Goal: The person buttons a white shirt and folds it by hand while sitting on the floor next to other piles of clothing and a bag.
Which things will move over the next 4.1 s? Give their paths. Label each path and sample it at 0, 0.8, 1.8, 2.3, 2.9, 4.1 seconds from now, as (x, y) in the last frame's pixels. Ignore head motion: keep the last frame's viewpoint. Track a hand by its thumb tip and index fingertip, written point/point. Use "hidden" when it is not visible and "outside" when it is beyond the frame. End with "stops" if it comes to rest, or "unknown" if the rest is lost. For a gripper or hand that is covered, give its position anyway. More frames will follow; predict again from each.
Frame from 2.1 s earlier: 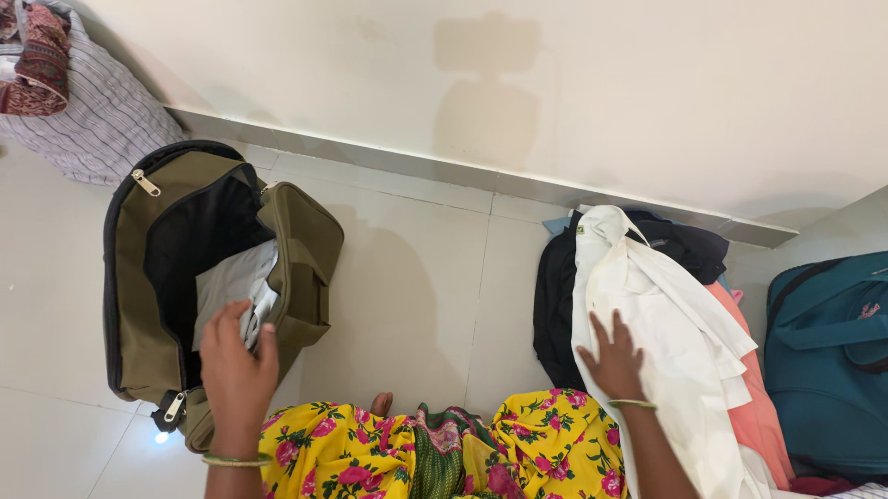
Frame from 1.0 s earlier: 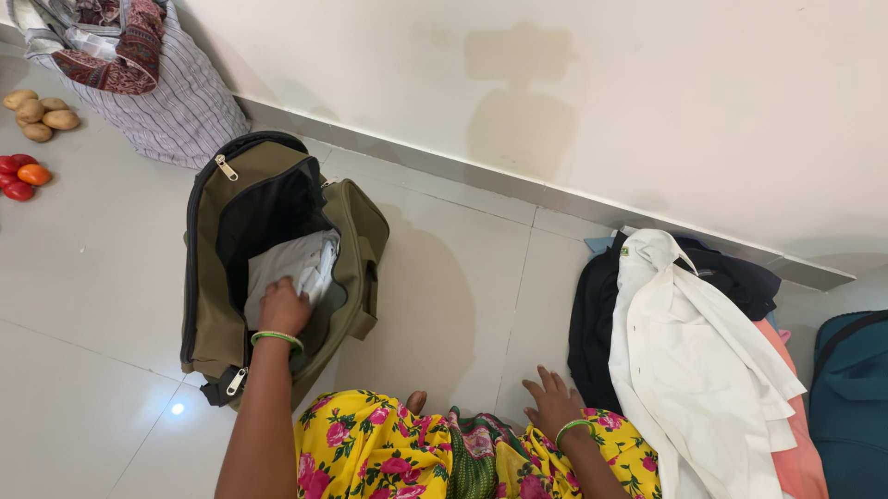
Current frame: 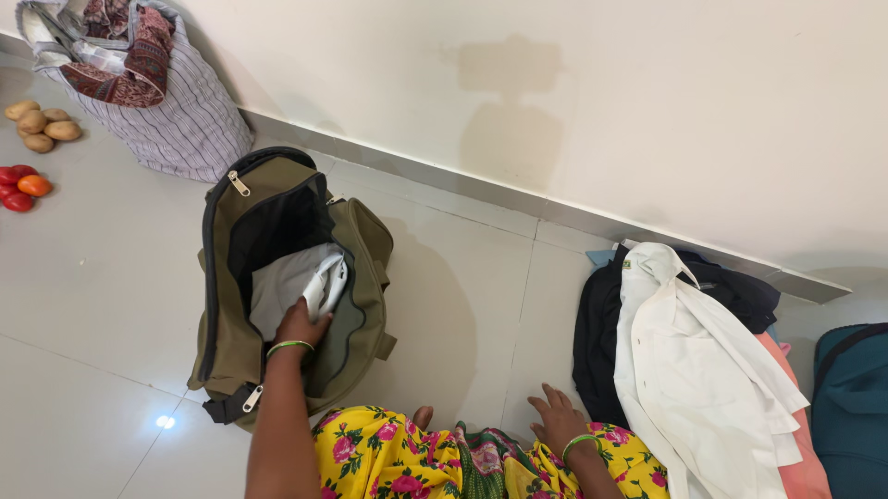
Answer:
white long-sleeved shirt with dark collar labels: (296, 287) (288, 261) (489, 319) (511, 359) (514, 348) (497, 366)
left hand: (328, 313)/(305, 301) (258, 229)/(250, 230) (451, 308)/(440, 278) (462, 348)/(454, 335) (466, 328)/(452, 305) (449, 358)/(435, 341)

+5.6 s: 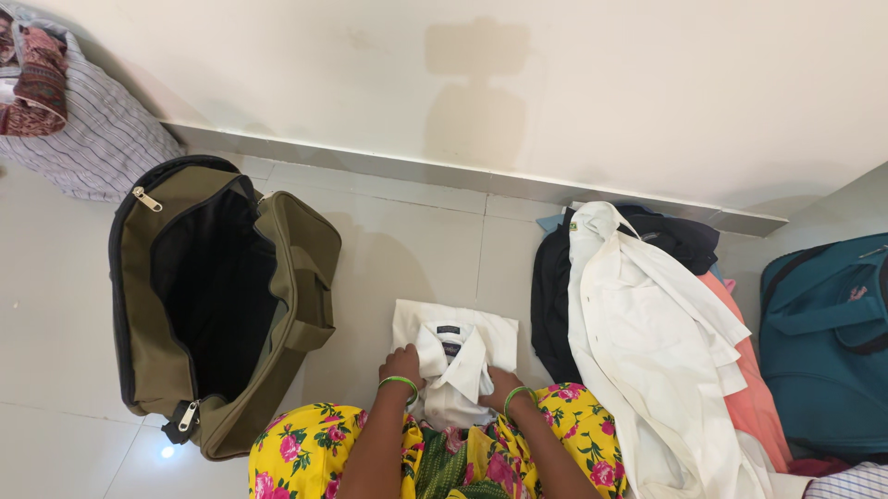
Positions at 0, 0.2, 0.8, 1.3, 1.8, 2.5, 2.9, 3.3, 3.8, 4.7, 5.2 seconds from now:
white long-sleeved shirt with dark collar labels: (454, 358) (450, 359) (466, 309) (480, 248) (508, 235) (650, 386) (477, 282) (456, 300) (460, 298) stops
left hand: (423, 383)/(410, 355) (413, 374)/(405, 353) (426, 300)/(408, 285) (438, 209)/(413, 190) (450, 154)/(407, 119) (534, 304)/(485, 317) (422, 203)/(397, 147) (398, 339)/(371, 308) (439, 383)/(435, 346) (412, 365)/(398, 335) (386, 351)/(377, 344)
right hand: (479, 401)/(486, 376) (484, 390)/(487, 371) (521, 297)/(522, 279) (572, 222)/(568, 200) (699, 182)/(712, 161) (574, 74)/outside (534, 203)/(588, 152) (492, 359)/(504, 322) (493, 374)/(497, 341) (500, 351)/(508, 333) (541, 353)/(562, 352)

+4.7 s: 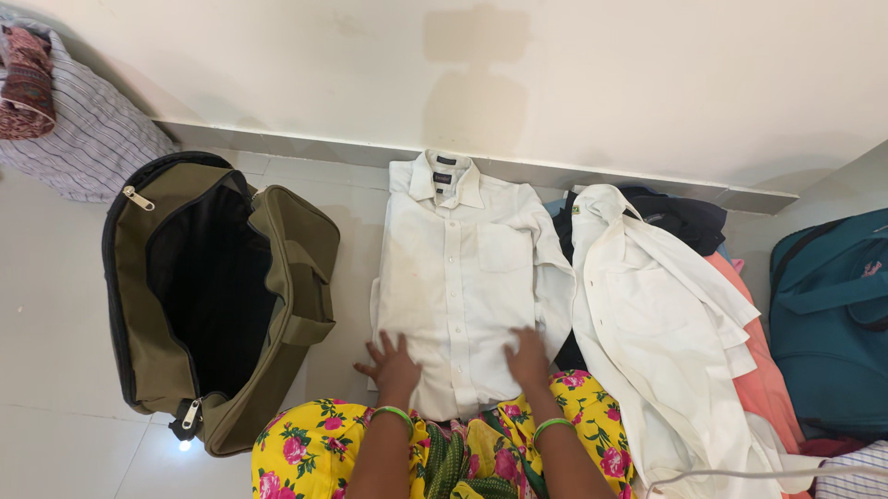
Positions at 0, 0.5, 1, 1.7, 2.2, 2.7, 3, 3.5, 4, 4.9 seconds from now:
left hand: (414, 363)/(399, 332) (388, 349)/(379, 342) (432, 337)/(423, 334) (446, 345)/(440, 341) (356, 326)/(336, 317) (371, 311)/(364, 297) (380, 326)/(369, 313) (498, 401)/(480, 342) (489, 385)/(476, 339) (410, 347)/(395, 343)
right hand: (504, 346)/(512, 327) (546, 348)/(568, 346) (509, 332)/(509, 332) (500, 343)/(498, 338) (561, 324)/(567, 318) (539, 328)/(542, 317) (516, 343)/(515, 328) (500, 346)/(501, 323) (497, 347)/(498, 325) (478, 377)/(465, 359)

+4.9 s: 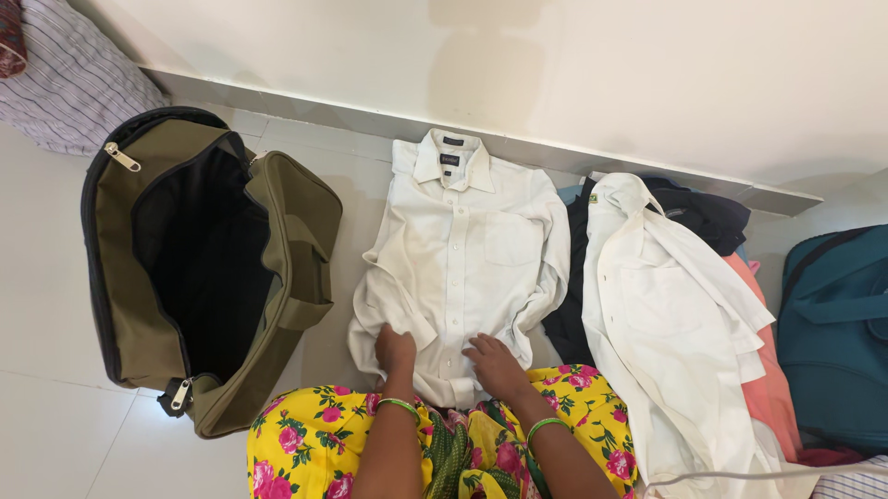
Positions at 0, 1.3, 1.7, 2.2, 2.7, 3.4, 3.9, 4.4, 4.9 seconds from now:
left hand: (407, 334)/(392, 329) (467, 332)/(461, 316) (466, 329)/(462, 324) (469, 328)/(467, 328) (471, 331)/(470, 327) (470, 326)/(470, 321) (473, 330)/(465, 331) (461, 332)/(456, 334) (463, 332)/(455, 337)
right hand: (478, 371)/(465, 351) (487, 334)/(491, 316) (474, 339)/(482, 330) (471, 335)/(472, 323) (475, 331)/(474, 318) (476, 329)/(474, 318) (476, 331)/(473, 318) (465, 341)/(467, 329) (466, 342)/(466, 330)

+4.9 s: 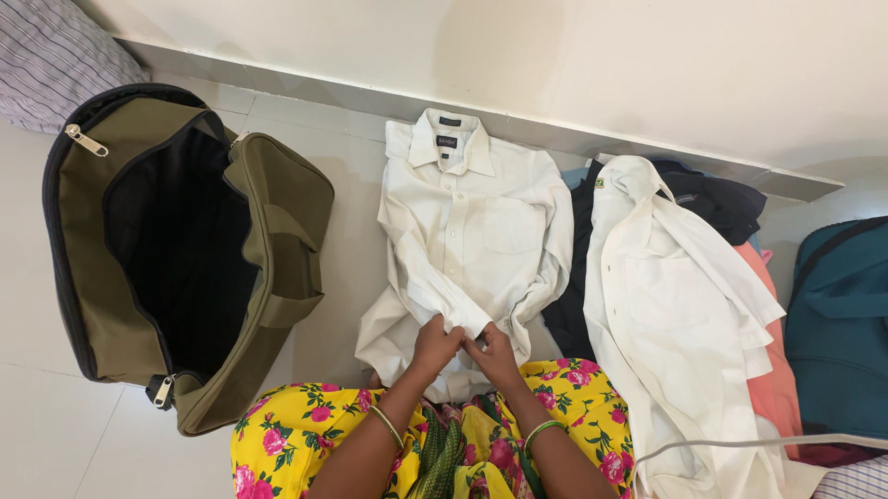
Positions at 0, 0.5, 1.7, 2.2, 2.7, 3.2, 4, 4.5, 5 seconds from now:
left hand: (460, 328)/(451, 333) (460, 328)/(458, 328) (465, 330)/(460, 327) (463, 328)/(446, 331) (463, 332)/(446, 333) (452, 325)/(447, 325) (461, 334)/(458, 327) (464, 340)/(455, 332) (481, 344)/(463, 322)
right hand: (463, 339)/(463, 326) (465, 337)/(467, 324) (470, 329)/(468, 319) (467, 331)/(466, 320) (469, 337)/(467, 332) (479, 330)/(481, 321) (470, 333)/(472, 327) (469, 330)/(471, 328) (479, 324)/(477, 325)

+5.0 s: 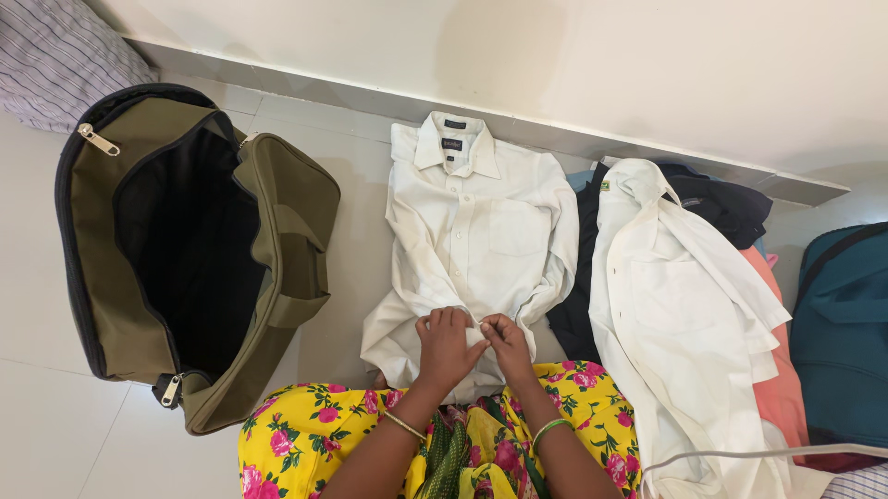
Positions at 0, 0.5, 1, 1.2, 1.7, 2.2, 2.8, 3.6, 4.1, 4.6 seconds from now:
left hand: (485, 345)/(467, 323) (466, 333)/(469, 324) (464, 328)/(473, 321) (463, 330)/(474, 325) (459, 332)/(473, 327) (458, 334)/(471, 330) (469, 337)/(469, 326) (449, 326)/(448, 317) (441, 321)/(420, 297) (433, 327)/(425, 313)
right hand: (483, 326)/(481, 326) (486, 323)/(488, 319) (478, 334)/(485, 321) (485, 331)/(488, 325) (485, 329)/(486, 325) (483, 331)/(484, 328) (476, 335)/(477, 326) (495, 326)/(499, 319) (489, 330)/(492, 320) (477, 361)/(472, 334)

